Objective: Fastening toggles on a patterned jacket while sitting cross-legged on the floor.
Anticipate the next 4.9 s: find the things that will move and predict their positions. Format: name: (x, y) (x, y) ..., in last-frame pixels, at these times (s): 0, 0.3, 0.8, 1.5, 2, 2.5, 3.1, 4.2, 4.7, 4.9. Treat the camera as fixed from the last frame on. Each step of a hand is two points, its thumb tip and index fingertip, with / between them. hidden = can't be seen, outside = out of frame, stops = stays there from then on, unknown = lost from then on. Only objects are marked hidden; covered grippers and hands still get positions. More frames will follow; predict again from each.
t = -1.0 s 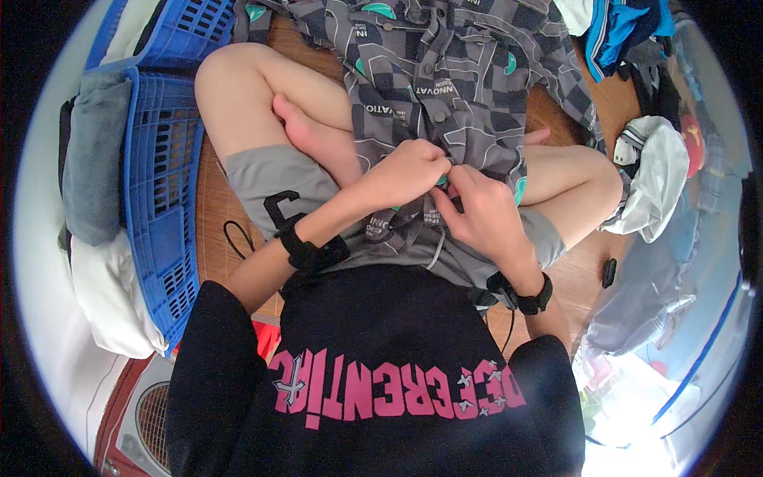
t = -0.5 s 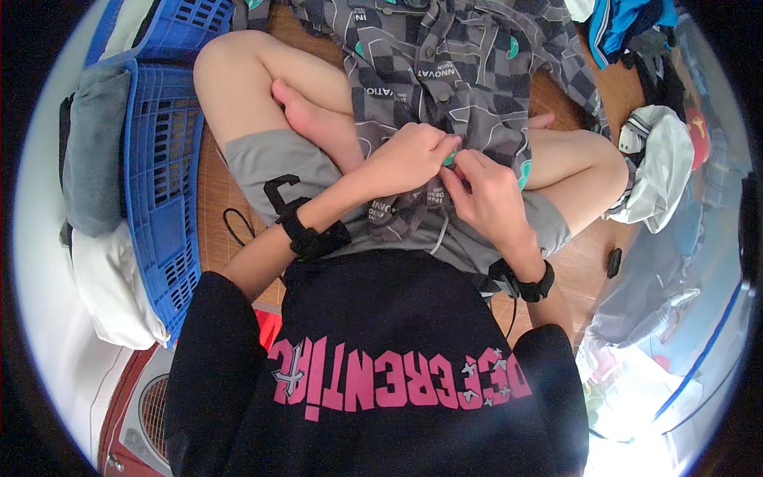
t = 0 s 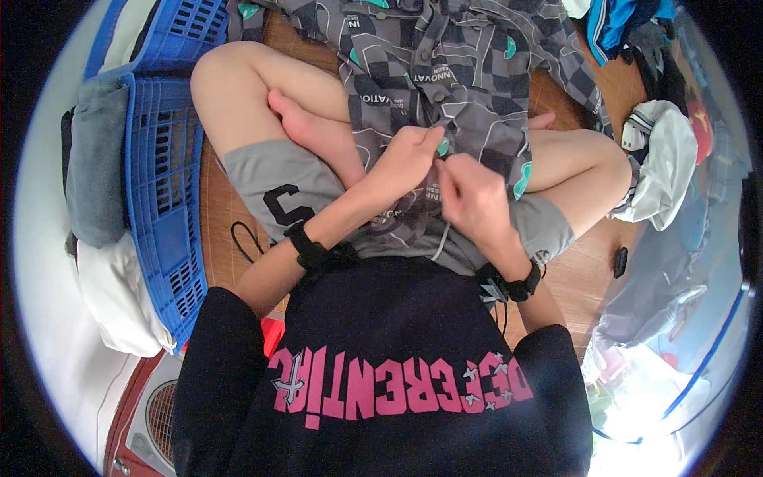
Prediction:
gray patterned jacket: (434, 69) (436, 71) (437, 65) (438, 67) (438, 65) (443, 62) (438, 53) (452, 59) (444, 59) (445, 60)
left hand: (443, 129)/(435, 158) (453, 136)/(437, 157) (461, 155)/(441, 168) (466, 172)/(456, 167) (465, 170)/(457, 169) (460, 158)/(446, 159) (441, 170)/(435, 160) (445, 189)/(436, 187) (451, 176)/(438, 181) (450, 174)/(434, 187)
right hand: (433, 173)/(447, 176) (456, 178)/(466, 181) (458, 178)/(464, 176) (466, 160)/(464, 157) (466, 166)/(463, 164) (466, 166)/(472, 167) (459, 167)/(466, 177) (451, 186)/(457, 195) (452, 180)/(455, 189) (460, 182)/(460, 182)

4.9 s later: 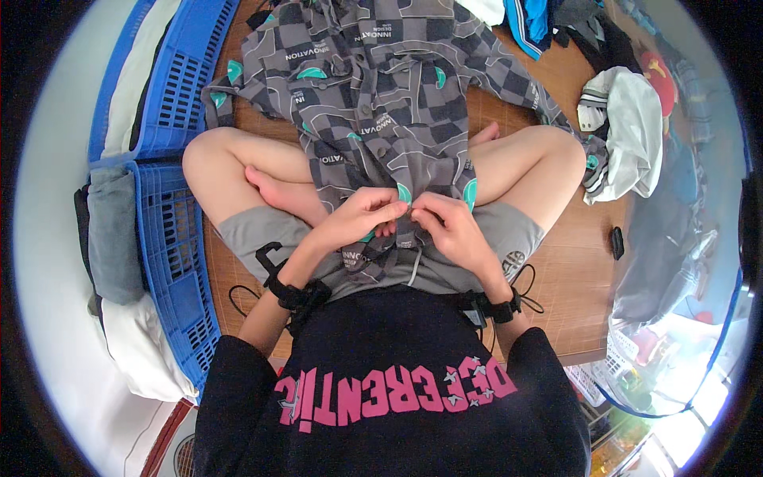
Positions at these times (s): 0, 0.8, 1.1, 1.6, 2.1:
left hand: (407, 207)/(397, 222) (364, 106)/(373, 123) (404, 158)/(391, 170) (389, 200)/(373, 212) (374, 269)/(373, 247)
right hand: (417, 212)/(418, 212) (430, 199)/(477, 150) (475, 175)/(506, 137) (459, 219)/(460, 174) (478, 226)/(466, 211)

